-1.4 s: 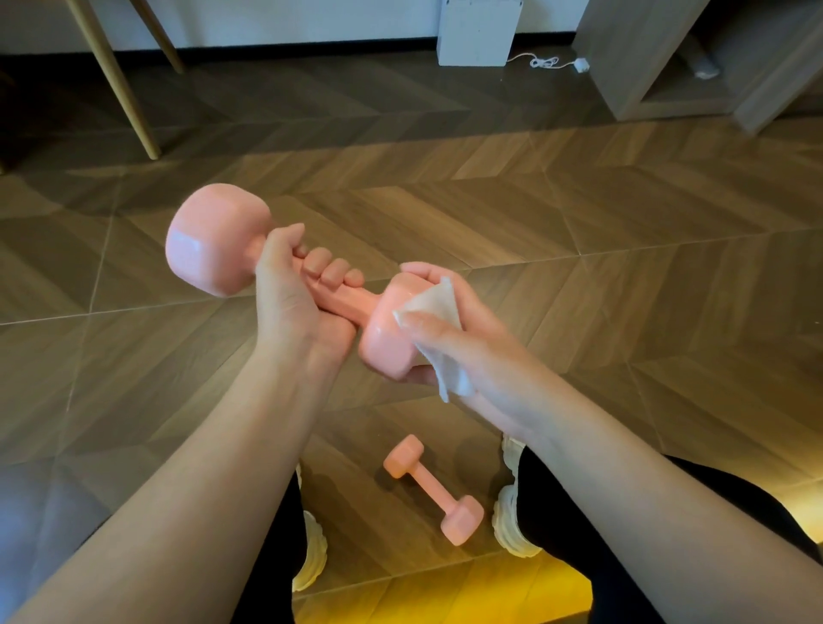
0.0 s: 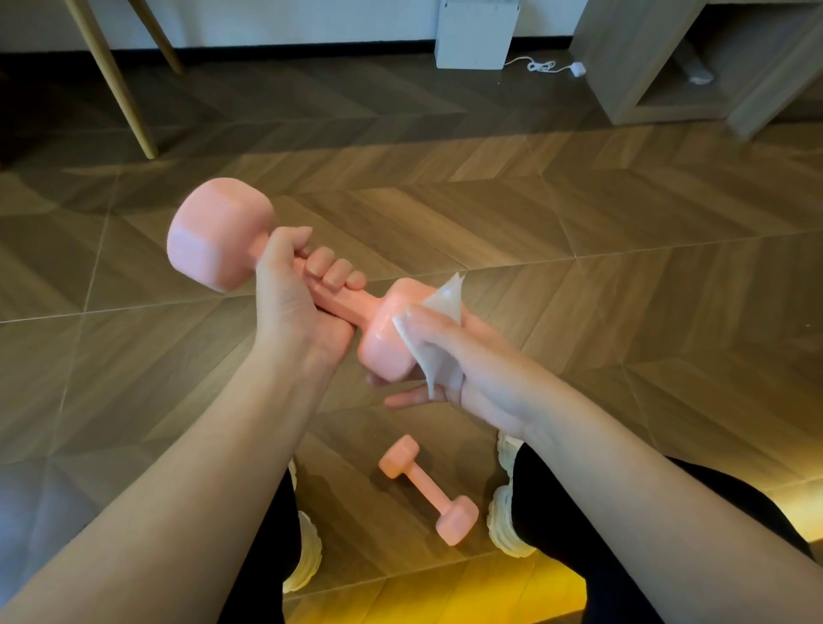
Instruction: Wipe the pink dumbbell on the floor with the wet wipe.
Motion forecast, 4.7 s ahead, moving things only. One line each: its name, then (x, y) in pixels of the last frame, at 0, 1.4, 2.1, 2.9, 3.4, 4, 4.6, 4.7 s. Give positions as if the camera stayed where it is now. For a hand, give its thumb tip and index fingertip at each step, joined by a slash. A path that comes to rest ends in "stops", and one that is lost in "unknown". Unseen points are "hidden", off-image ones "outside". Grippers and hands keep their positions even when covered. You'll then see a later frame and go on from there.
pink dumbbell: (312, 284) (317, 291) (325, 297) (323, 294) (324, 289) (312, 292) (326, 287) (324, 290)
right hand: (395, 317)/(385, 305) (394, 345)/(389, 294) (416, 302)/(404, 276) (412, 321)/(395, 292) (397, 298)/(390, 292) (405, 338)/(386, 285) (403, 315)/(387, 306) (387, 321)/(384, 306)

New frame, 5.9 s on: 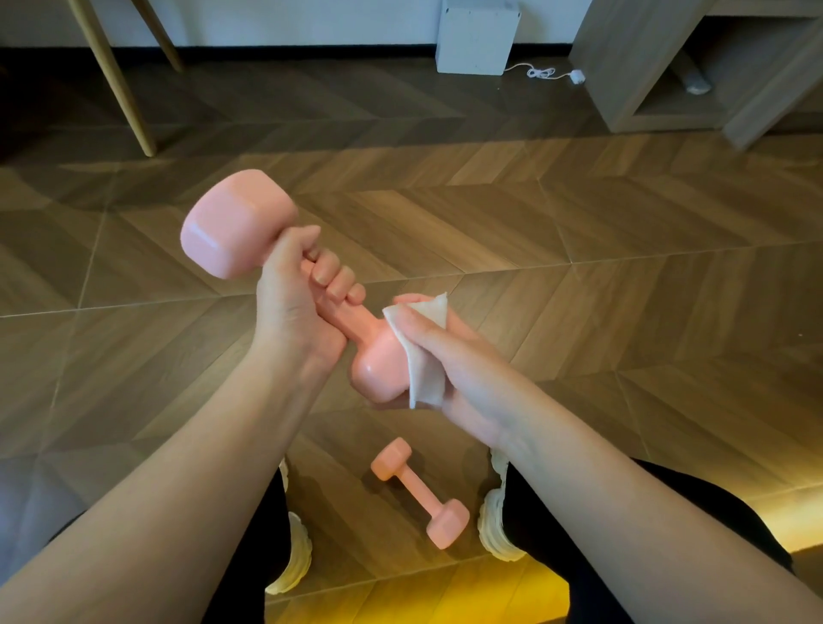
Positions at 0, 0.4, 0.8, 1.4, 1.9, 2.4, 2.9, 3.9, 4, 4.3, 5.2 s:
pink dumbbell: (319, 295) (331, 294) (343, 307) (336, 309) (357, 294) (345, 292) (356, 285) (353, 282) (352, 286) (355, 287) (355, 276)
white wet wipe: (422, 345) (424, 365) (409, 366) (412, 372) (424, 368) (404, 372) (415, 364) (402, 372) (401, 364) (405, 361) (419, 357)
left hand: (323, 230)/(308, 257) (350, 238)/(328, 262) (366, 255)/(343, 278) (365, 254)/(338, 275) (390, 239)/(378, 257) (316, 193)/(363, 247) (301, 188)/(379, 243) (281, 187)/(379, 232) (278, 192)/(377, 236) (308, 188)/(380, 243) (290, 179)/(379, 231)
right hand: (388, 312)/(383, 308) (406, 317)/(397, 325) (403, 411)/(378, 349) (383, 416)/(371, 358) (402, 399)/(390, 353) (374, 421)/(376, 348) (363, 404)/(382, 346) (378, 397)/(383, 342) (369, 407)/(377, 341) (360, 410)/(369, 343) (423, 377)/(402, 331)

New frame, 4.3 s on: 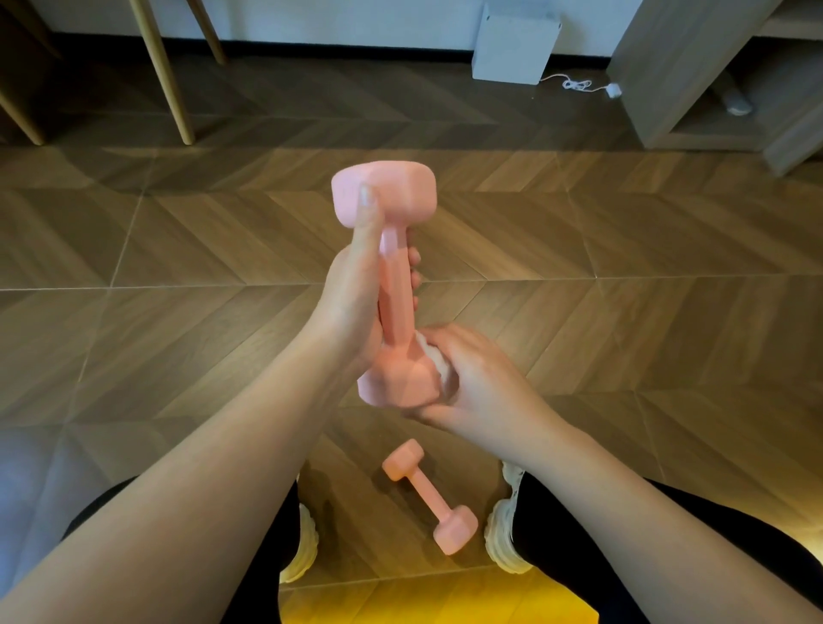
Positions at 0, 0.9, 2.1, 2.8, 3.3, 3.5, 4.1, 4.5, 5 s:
pink dumbbell: (395, 286) (396, 274) (400, 271) (405, 271) (408, 272) (408, 265) (409, 268) stops
white wet wipe: (437, 363) (450, 360) (443, 353) (452, 365) (452, 362) (460, 347) stops
left hand: (362, 185)/(422, 243) (346, 175)/(424, 232) (353, 174)/(428, 224) (395, 185)/(429, 231) (394, 181)/(434, 224) (352, 175)/(435, 219) (349, 175)/(443, 226) (342, 183)/(438, 231) (352, 185)/(432, 236)
right hand: (390, 408)/(402, 342) (452, 380)/(436, 333) (408, 388)/(418, 332) (428, 375)/(437, 334) (405, 388)/(433, 339) (405, 383)/(422, 331) (402, 380)/(428, 339) (407, 381)/(428, 338) (417, 380)/(436, 338)

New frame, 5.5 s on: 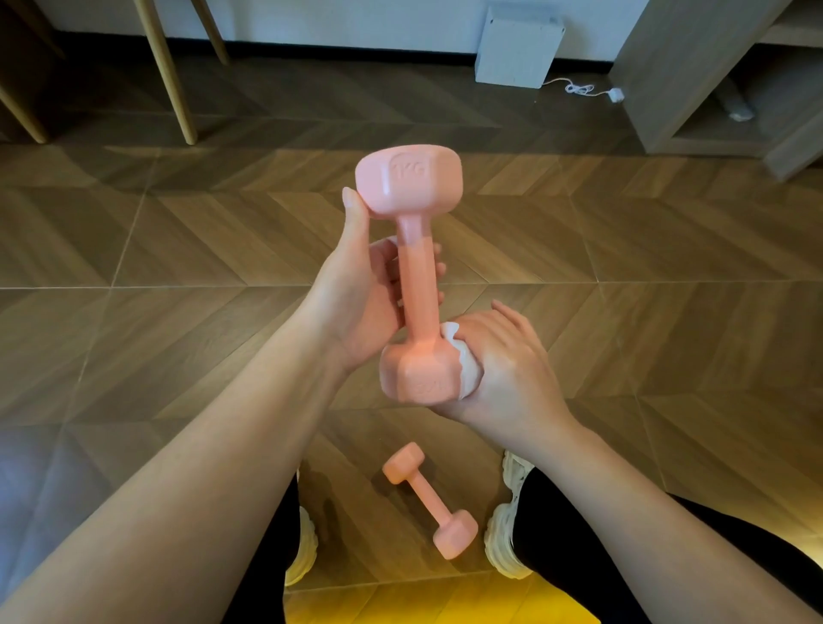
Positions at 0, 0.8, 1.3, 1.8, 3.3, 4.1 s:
pink dumbbell: (417, 277) (417, 278) (399, 288) (404, 318) (411, 355) (411, 353)
white wet wipe: (464, 359) (464, 357) (444, 360) (502, 303) (502, 271) (508, 272)
left hand: (351, 188)/(440, 238) (388, 187)/(445, 232) (380, 192)/(431, 252) (425, 229)/(439, 278) (497, 338)/(463, 352) (490, 321)/(451, 342)
right hand: (417, 386)/(440, 343) (411, 389)/(438, 347) (411, 417)/(415, 342) (515, 298)/(493, 296) (517, 293)/(487, 320) (524, 293)/(487, 319)

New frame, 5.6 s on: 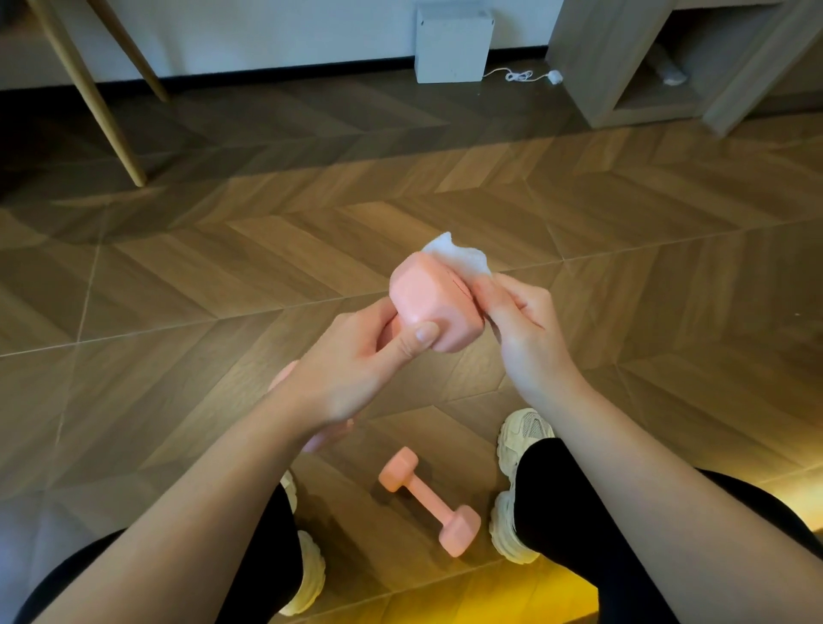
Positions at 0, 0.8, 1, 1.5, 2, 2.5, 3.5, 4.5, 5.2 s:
pink dumbbell: (372, 356) (363, 361) (371, 366) (367, 368) (350, 361) (364, 359) (278, 288) (301, 306) (299, 305)
white wet wipe: (458, 257) (462, 290) (455, 269) (459, 294) (442, 296) (468, 329) (382, 300) (415, 348) (411, 340)
left hand: (435, 320)/(428, 340) (419, 318)/(406, 350) (434, 328)/(428, 350) (410, 300)/(403, 341) (437, 358)/(406, 342) (423, 387)/(404, 337) (296, 243)/(285, 274) (307, 255)/(294, 284) (309, 249)/(294, 280)
right hand: (474, 276)/(456, 312) (475, 301)/(436, 303) (470, 284)/(459, 327) (474, 305)/(476, 339) (452, 308)/(430, 340) (420, 346)/(425, 346) (408, 291)/(382, 254) (391, 313)/(353, 343) (383, 322)/(355, 334)

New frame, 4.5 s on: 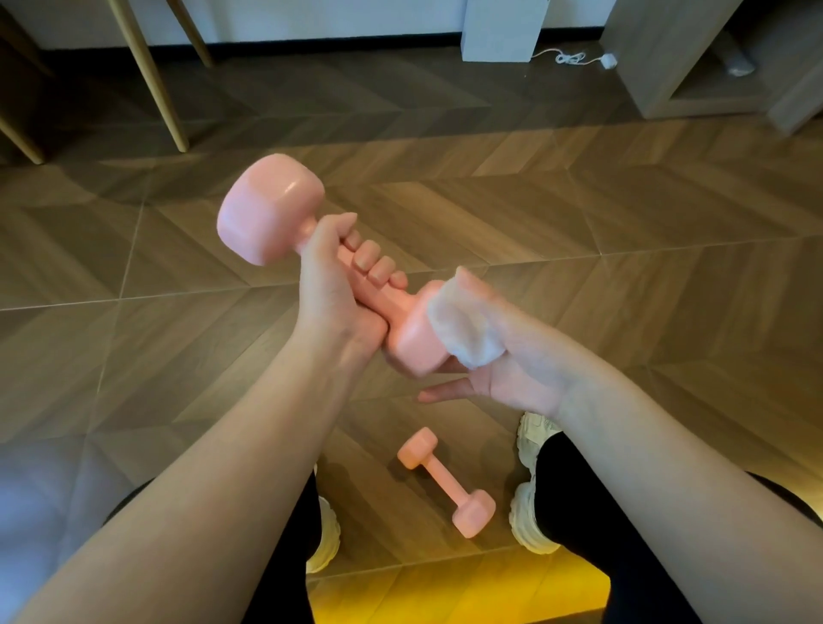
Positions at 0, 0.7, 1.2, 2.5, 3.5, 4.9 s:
left hand: (359, 221)/(347, 249) (361, 215)/(347, 245) (357, 214)/(340, 240) (366, 222)/(348, 248) (364, 230)/(352, 256) (341, 220)/(333, 248)
right hand: (447, 284)/(397, 314) (435, 293)/(399, 306) (436, 294)/(406, 296) (431, 293)/(402, 303) (442, 299)/(406, 323) (432, 289)/(411, 287)

